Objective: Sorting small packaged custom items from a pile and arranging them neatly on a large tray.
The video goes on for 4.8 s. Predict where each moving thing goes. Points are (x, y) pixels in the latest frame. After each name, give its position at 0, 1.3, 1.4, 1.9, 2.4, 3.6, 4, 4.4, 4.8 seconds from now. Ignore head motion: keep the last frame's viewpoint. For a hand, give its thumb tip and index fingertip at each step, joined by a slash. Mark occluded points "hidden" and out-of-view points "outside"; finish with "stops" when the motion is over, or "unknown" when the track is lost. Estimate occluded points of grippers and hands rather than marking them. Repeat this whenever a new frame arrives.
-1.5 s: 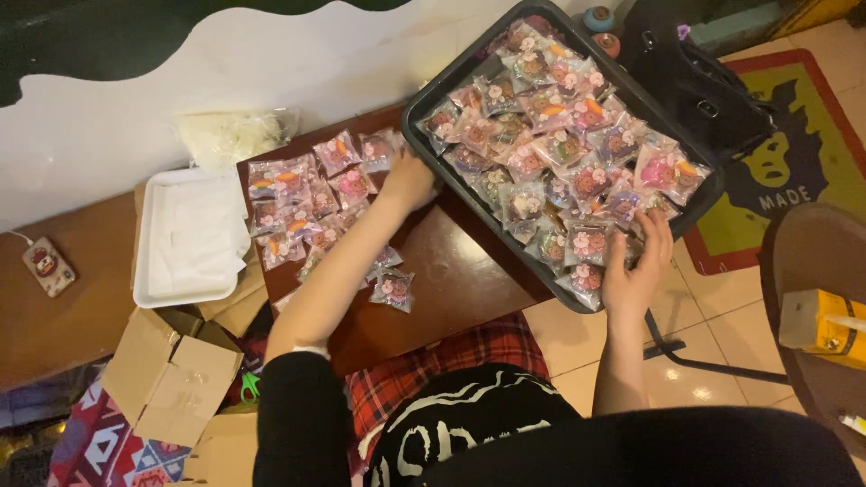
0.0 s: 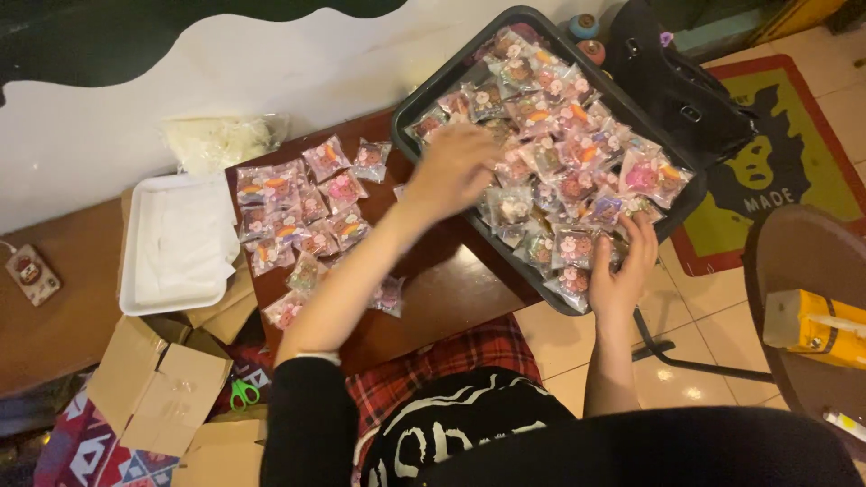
grayish clear packet: (371, 160) (371, 160) (371, 160) (375, 158) hidden (546, 209) hidden hidden hidden
pink packet with carrot print: (349, 227) (349, 227) (349, 227) (349, 227) (349, 227) (349, 227) (356, 229) (361, 231) (421, 189)
left hand: (490, 167)/(502, 158) (481, 160)/(483, 132) (497, 166)/(497, 136) (386, 179)/(373, 145) (390, 141)/(384, 111) (545, 202)/(537, 185) (374, 213)/(360, 188) (375, 240)/(361, 215) (432, 201)/(420, 160)

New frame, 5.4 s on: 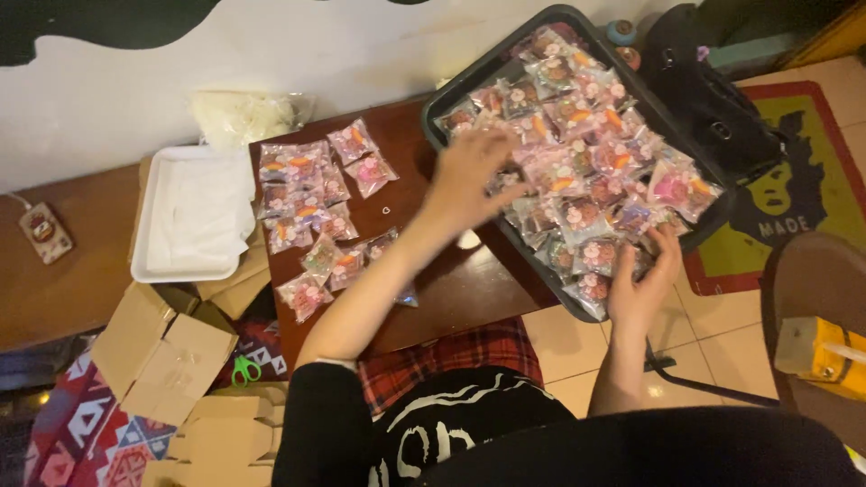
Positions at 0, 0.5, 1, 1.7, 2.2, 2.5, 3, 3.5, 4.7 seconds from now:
packet with bright pink item: (371, 173) (367, 179) (461, 104) (466, 109) stops
pink packet with carrot print: (352, 141) (352, 141) (352, 141) (359, 151) (451, 151) (497, 179) (491, 185) stops
pale pink packet: hidden hidden hidden hidden (320, 189) (320, 189) (303, 185) (514, 152) hidden
pink packet with carrot print: (307, 161) (307, 161) (307, 161) (307, 161) (307, 161) (307, 161) (307, 161) (307, 161) (329, 170)
left hand: (528, 190)/(515, 144) (367, 198)/(356, 167) (467, 119)/(452, 87) (362, 173)/(348, 144) (448, 174)/(444, 143) (496, 200)/(493, 172) (324, 194)/(296, 158) (502, 184)/(516, 150) (344, 185)/(322, 158)

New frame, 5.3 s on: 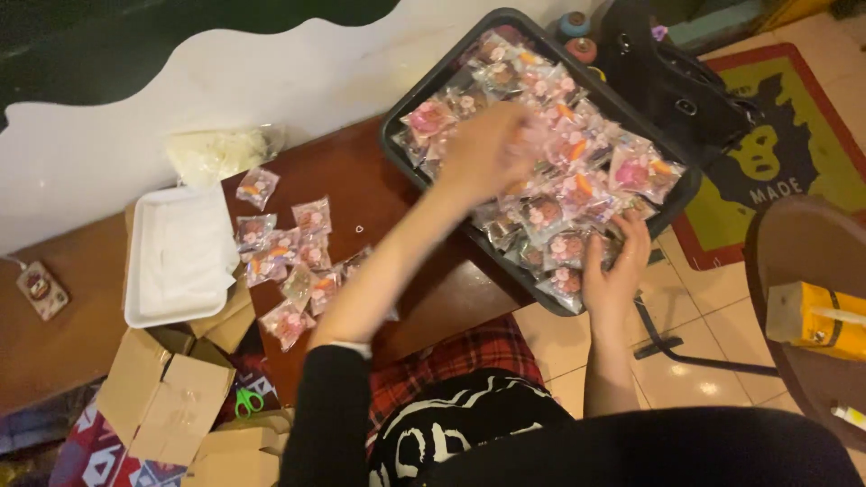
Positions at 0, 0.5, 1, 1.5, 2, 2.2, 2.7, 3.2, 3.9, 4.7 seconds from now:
pink packet with carrot print: (536, 135) (618, 164) stops
clear packet with dark item: (257, 187) (257, 187) (264, 181) (369, 120) (534, 103) hidden hidden hidden hidden hidden
pale pink packet: (311, 216) (311, 216) (311, 216) (311, 216) (311, 216) (311, 216) (329, 223) (530, 182) (556, 184) (556, 184)
clear packet with dark red item: (254, 231) (254, 231) (254, 231) (254, 231) (254, 231) (254, 231) (254, 231) (254, 231) (256, 244) (495, 126)
left hand: (535, 152)/(530, 121) (591, 180)/(607, 147) (286, 191)/(266, 166) (379, 131)/(368, 96) (531, 135)/(556, 112) (447, 165)/(454, 134) (337, 238)/(323, 205) (521, 204)/(530, 146) (316, 223)/(279, 190) (497, 151)/(507, 107)

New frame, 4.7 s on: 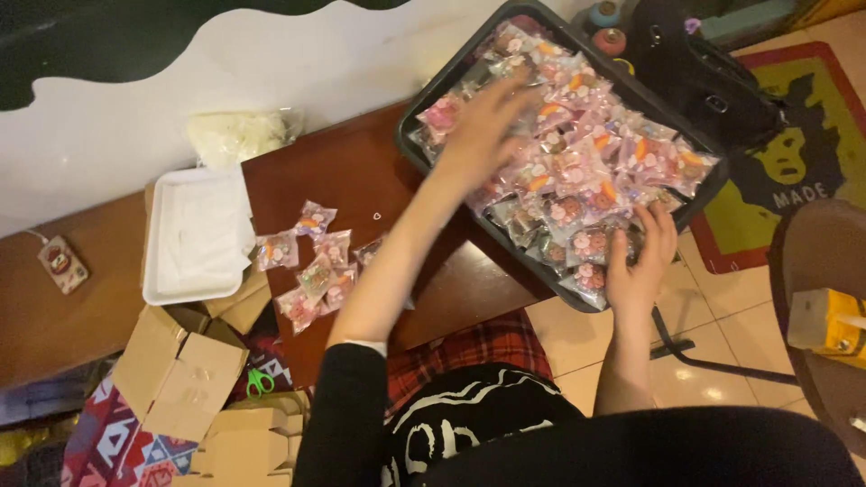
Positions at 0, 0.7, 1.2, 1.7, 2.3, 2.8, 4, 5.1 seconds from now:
clear packet with dark red item: (521, 108) (562, 128) stops
carrot-print packet with purple item: (315, 219) (321, 216) (487, 104) (505, 108) stops
pink packet with carrot print: (277, 250) (277, 250) (277, 250) (277, 250) (299, 211) (650, 215) (652, 223) (652, 223)
pink flower-print packet: (333, 248) (333, 248) (333, 248) (333, 248) (333, 248) (333, 248) (404, 178) (519, 148)
packet with greenish item: (317, 277) (317, 277) (317, 277) (317, 277) (317, 277) (317, 277) hidden (350, 218)
left hand: (519, 135)/(533, 90) (333, 217)/(315, 192) (496, 114)/(485, 70) (371, 194)/(362, 160) (317, 218)/(317, 192) (635, 229)/(668, 197) (410, 187)/(401, 162) (357, 215)/(337, 203)
right hand: (618, 235)/(639, 210) (615, 233)/(636, 207) (622, 234)/(642, 208) (621, 236)/(640, 210) (619, 232)/(638, 206) (649, 227)/(704, 206) (623, 235)/(670, 203) (624, 235)/(671, 203)

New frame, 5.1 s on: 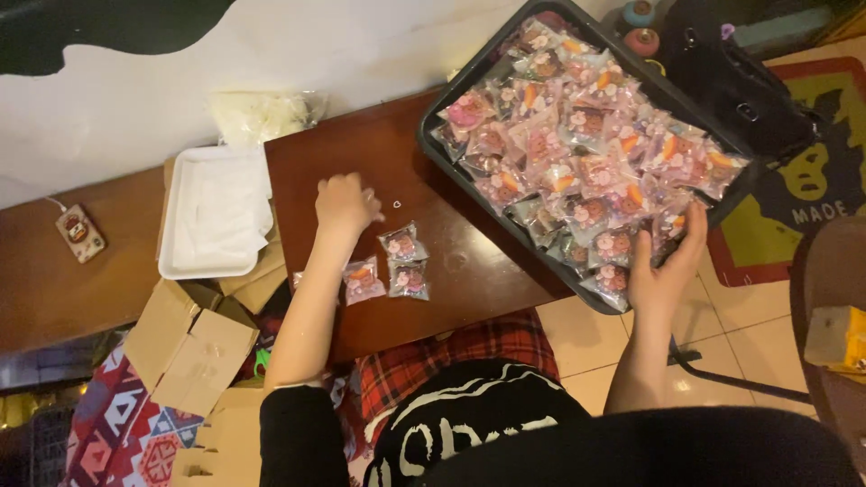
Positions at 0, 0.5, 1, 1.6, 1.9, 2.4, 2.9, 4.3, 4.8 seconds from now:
packet with greenish item: (365, 206) (620, 124) (640, 123) stops
gray packet with brown item: (402, 245) (402, 245) (402, 245) (416, 215) (469, 142) (457, 169) (457, 169) (434, 213) (651, 131)
gray packet with purple item: (409, 279) (409, 279) (409, 279) (409, 279) (409, 279) (409, 279) (426, 261) (574, 63) (574, 63)
left hand: (372, 204)/(353, 190) (632, 99)/(606, 108) (476, 165)/(458, 138) (429, 217)/(414, 199) (491, 149)/(476, 131) (434, 205)/(421, 175) (415, 274)/(418, 244) (428, 225)/(432, 197) (659, 157)/(670, 129)

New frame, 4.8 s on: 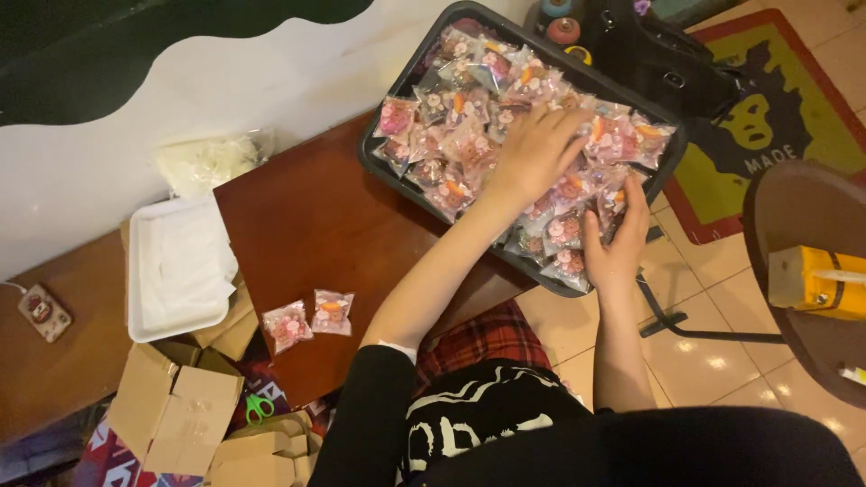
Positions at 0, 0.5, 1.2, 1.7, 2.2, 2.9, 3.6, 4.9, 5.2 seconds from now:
large black tray: (522, 146) (523, 147) (521, 145) (519, 145) (517, 146) (519, 147) (518, 148) (345, 228) (322, 237)
pink packet with carrot print: (332, 311) (332, 306) (334, 299) (305, 319) (472, 135) (467, 127) (464, 122) hidden hidden
pink packet with red item: (287, 325) (287, 325) (287, 325) (305, 342) (478, 129) (499, 83) (495, 86) hidden hidden
left hand: (582, 142)/(587, 114) (394, 242)/(380, 204) (332, 266)/(319, 276) (316, 312)/(295, 313) (470, 168)/(482, 125) (487, 74)/(473, 67) (379, 99)/(376, 106) (182, 257)/(201, 265) (177, 290)/(200, 300)
right hand: (590, 215)/(631, 179) (588, 218)/(626, 182) (587, 213)/(628, 179) (586, 215)/(625, 179) (583, 217)/(623, 181) (582, 216)/(620, 178) (636, 203)/(639, 189) (480, 212)/(484, 193) (432, 202)/(433, 181)

